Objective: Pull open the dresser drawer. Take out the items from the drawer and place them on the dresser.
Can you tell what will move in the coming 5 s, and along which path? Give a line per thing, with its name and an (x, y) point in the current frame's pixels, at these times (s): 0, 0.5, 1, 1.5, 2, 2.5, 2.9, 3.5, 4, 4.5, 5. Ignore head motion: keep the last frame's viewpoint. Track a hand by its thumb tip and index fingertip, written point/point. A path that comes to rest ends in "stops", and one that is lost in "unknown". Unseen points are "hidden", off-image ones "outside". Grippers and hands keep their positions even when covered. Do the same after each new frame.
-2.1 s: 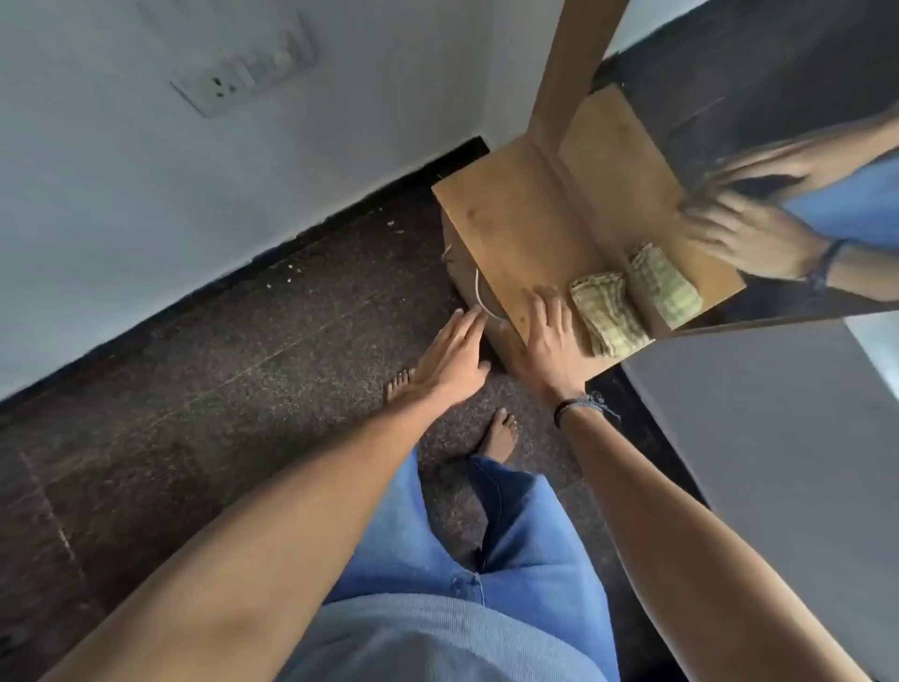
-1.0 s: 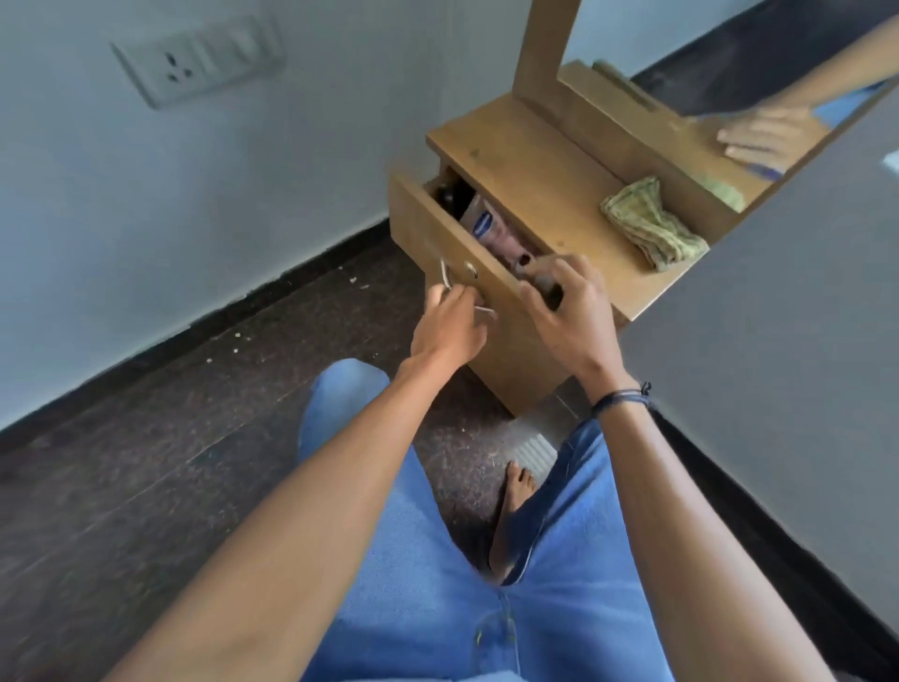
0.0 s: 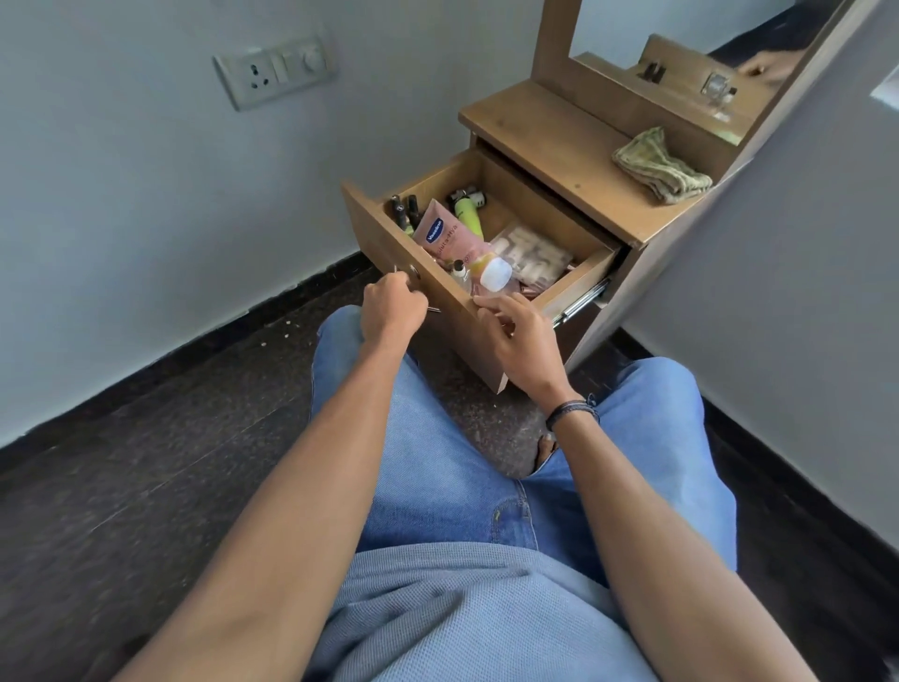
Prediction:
clear flat plastic box: (531, 257) (531, 257) (531, 257) (531, 257) (537, 217) (533, 221) (535, 205) (541, 203) (542, 205) (534, 200) (525, 196)
left hand: (405, 295)/(406, 286) (420, 250)/(419, 237) (459, 266)/(446, 241) (467, 278)/(448, 237) (468, 278)/(449, 234) (471, 276)/(447, 236) (472, 274)/(451, 239) (473, 272)/(453, 241) (478, 256)/(462, 228) (493, 180)/(481, 179) (480, 196)/(464, 168)
right hand: (485, 314)/(474, 302) (487, 313)/(475, 304) (487, 309)/(476, 304) (493, 286)/(496, 259) (543, 271)/(538, 251) (537, 280)/(530, 255) (538, 255)/(542, 232) (545, 237)/(559, 224) (555, 244)/(560, 224) (554, 249)/(551, 225) (534, 256)/(535, 224)

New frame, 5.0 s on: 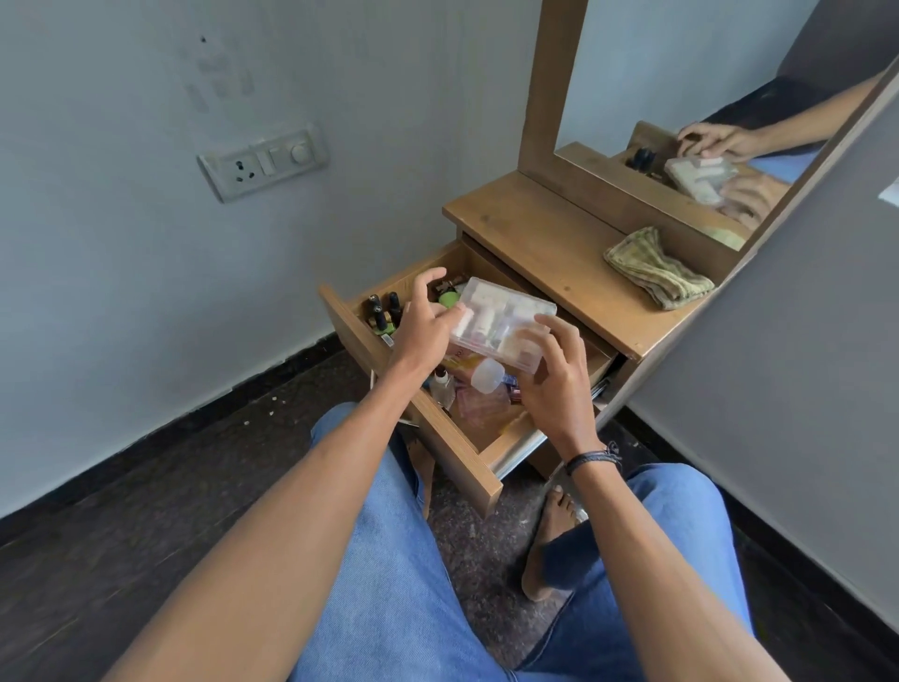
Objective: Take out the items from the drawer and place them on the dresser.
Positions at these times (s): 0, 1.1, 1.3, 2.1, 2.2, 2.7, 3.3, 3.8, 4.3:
clear flat plastic box: (503, 323) (514, 219) (517, 216) (529, 197) stops
pink Vaseline tube: (465, 364) (465, 364) (465, 364) (465, 364) (465, 364) (465, 364) (449, 347) (463, 323) (523, 211)
left hand: (460, 303)/(444, 272) (486, 205)/(470, 196) (492, 225)/(484, 198) (499, 198)/(491, 182) (498, 199)/(489, 182) (432, 265)/(430, 246) (425, 300)/(418, 281) (403, 271)/(393, 268) (409, 274)/(392, 266)
right hand: (521, 365)/(521, 333) (509, 247)/(533, 213) (513, 243)/(536, 217) (536, 218)/(550, 207) (536, 219)/(549, 207) (540, 215)/(548, 206) (467, 381)/(462, 341) (478, 358)/(487, 319) (545, 254)/(555, 216)

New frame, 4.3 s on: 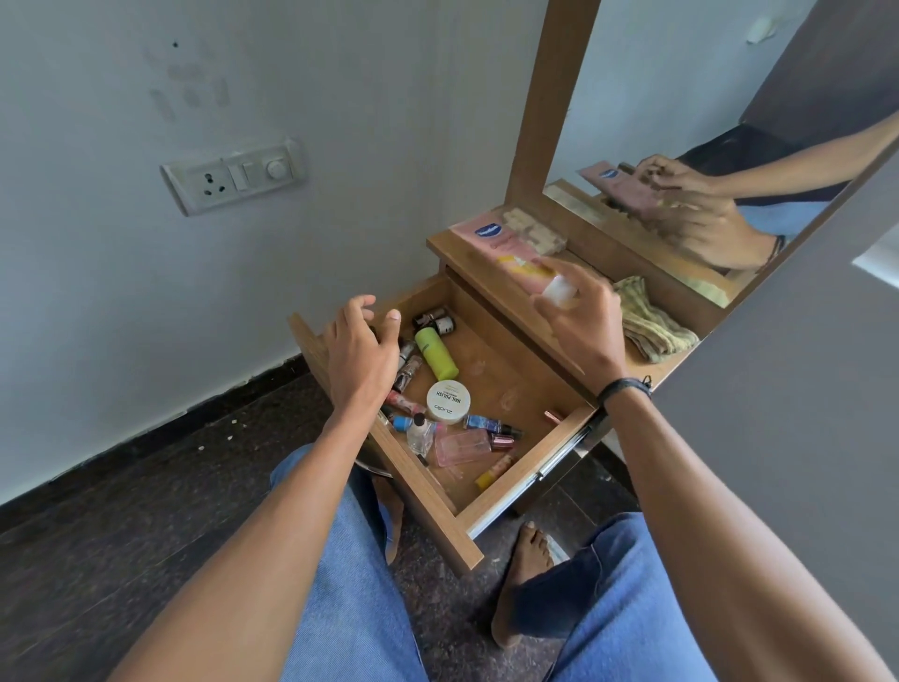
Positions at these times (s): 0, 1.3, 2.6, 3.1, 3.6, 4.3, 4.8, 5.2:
pink Vaseline tube: (513, 255) (541, 227) (533, 225) stops
lime green bottle: (437, 353) (437, 353) (435, 353) (449, 358) (446, 354) (549, 266) (545, 255) (545, 253)
left hand: (390, 313)/(371, 302) (409, 321)/(379, 299) (405, 327)/(388, 315) (393, 326)/(388, 312) (396, 333)/(396, 319) stops
right hand: (534, 301)/(545, 262) (560, 253)/(565, 229) (439, 375)/(450, 352) (451, 358)/(463, 344) (438, 363)/(450, 330) (540, 267)/(569, 245) (540, 276)/(566, 251) (553, 282)/(563, 257)

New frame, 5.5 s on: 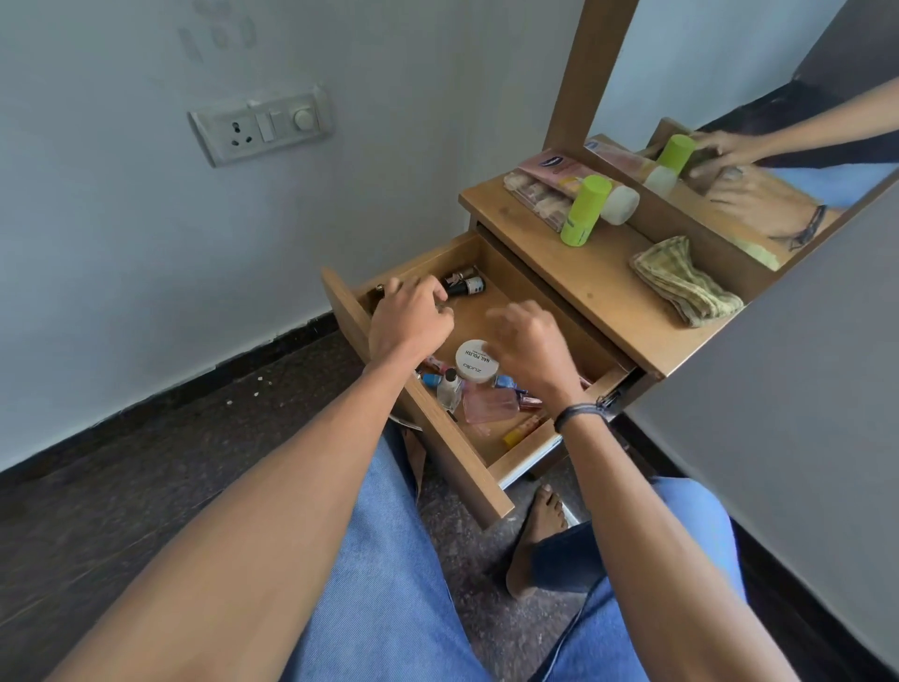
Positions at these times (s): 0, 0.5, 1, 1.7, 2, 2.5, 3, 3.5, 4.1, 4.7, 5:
round white cream jar: (476, 361) (480, 358) (610, 259) (603, 256) (612, 243) (611, 230) stops
black-capped glittery nail polish bottle: hidden hidden (432, 318) (432, 318) (432, 318) (432, 318) hidden hidden hidden (463, 283) (466, 297)
black-capped nail polish bottle with pale label: hidden hidden hidden (444, 330) (444, 330) (444, 330) hidden hidden hidden (481, 286) (479, 298)
left hand: (446, 307)/(444, 295) (466, 334)/(469, 318) (553, 285)/(559, 263) (592, 265)/(584, 241) (582, 268)/(594, 249) (536, 262)/(560, 244) (445, 306)/(449, 281) (430, 331)/(445, 307) (438, 348)/(458, 330) (479, 290)/(475, 281) (474, 269)/(474, 262)
right hand: (488, 345)/(491, 315) (473, 380)/(479, 334) (613, 261)/(620, 256) (630, 285)/(624, 265) (630, 289)/(627, 256) (619, 285)/(611, 249) (618, 272)/(609, 257) (579, 299)/(565, 302) (506, 395)/(497, 366) (507, 378)/(503, 358) (501, 310)/(499, 306)

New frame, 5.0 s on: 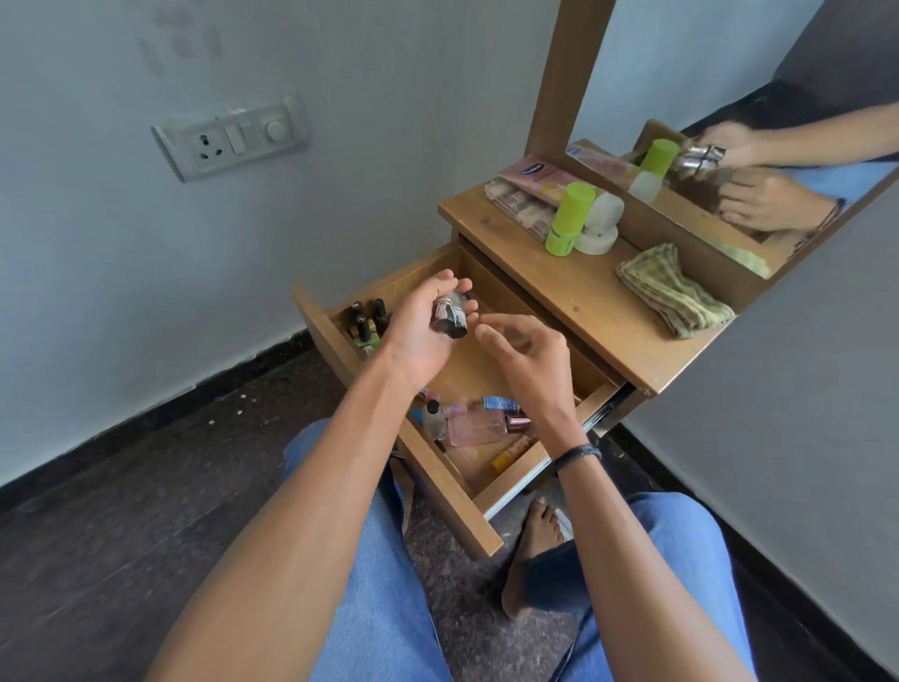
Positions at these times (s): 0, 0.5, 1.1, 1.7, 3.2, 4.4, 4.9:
black-capped glittery nail polish bottle: (445, 314) (454, 318) (455, 191) (479, 198) (485, 197) stops
black-capped nail polish bottle with pale label: (458, 316) (475, 308) (510, 214) (511, 206) (510, 199) hidden (492, 375)
left hand: (453, 283)/(453, 276) (467, 288)/(471, 278) (478, 195)/(458, 166) (486, 224)/(480, 184) (486, 219)/(483, 188) (465, 250)/(470, 228) (430, 273)/(443, 267)
right hand: (482, 327)/(480, 322) (472, 320)/(492, 309) (502, 231)/(518, 209) (507, 226)/(517, 222) (503, 212)/(514, 184) (485, 251)/(490, 208) (464, 304)/(459, 303)

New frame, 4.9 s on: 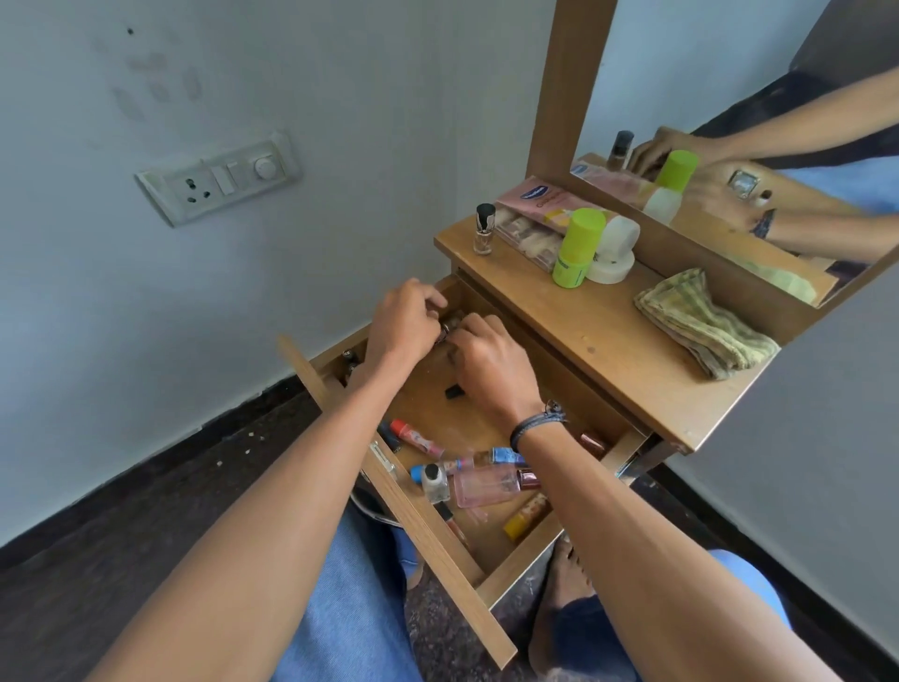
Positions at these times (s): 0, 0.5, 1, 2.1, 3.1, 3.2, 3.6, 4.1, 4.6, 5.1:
black-capped nail polish bottle with pale label: (458, 391) (458, 391) (458, 391) (458, 391) (458, 391) (458, 391) (458, 391) (458, 391) (498, 440) (525, 350)
black-capped nail polish bottle with white label: (465, 349) (474, 354) (500, 246) (501, 244) stops
black-capped brown nail polish bottle: (448, 326) (454, 323) (449, 305) (431, 269) (467, 223) stops
left hand: (427, 311)/(441, 304) (442, 330)/(445, 318) (462, 310)/(448, 284) (433, 270)/(420, 238) (466, 238)/(463, 205) (467, 242)/(465, 211) (464, 249)/(458, 212) (433, 307)/(431, 271) (462, 402)/(469, 373) (438, 416)/(449, 387)
right hand: (465, 345)/(460, 344) (488, 362)/(473, 345) (492, 256)/(516, 230) (496, 252)/(512, 235) (506, 259)/(517, 240) (505, 260)/(517, 240) (505, 261)/(526, 233) (510, 298)/(519, 268) (519, 449)/(500, 429) (514, 366)/(523, 347)

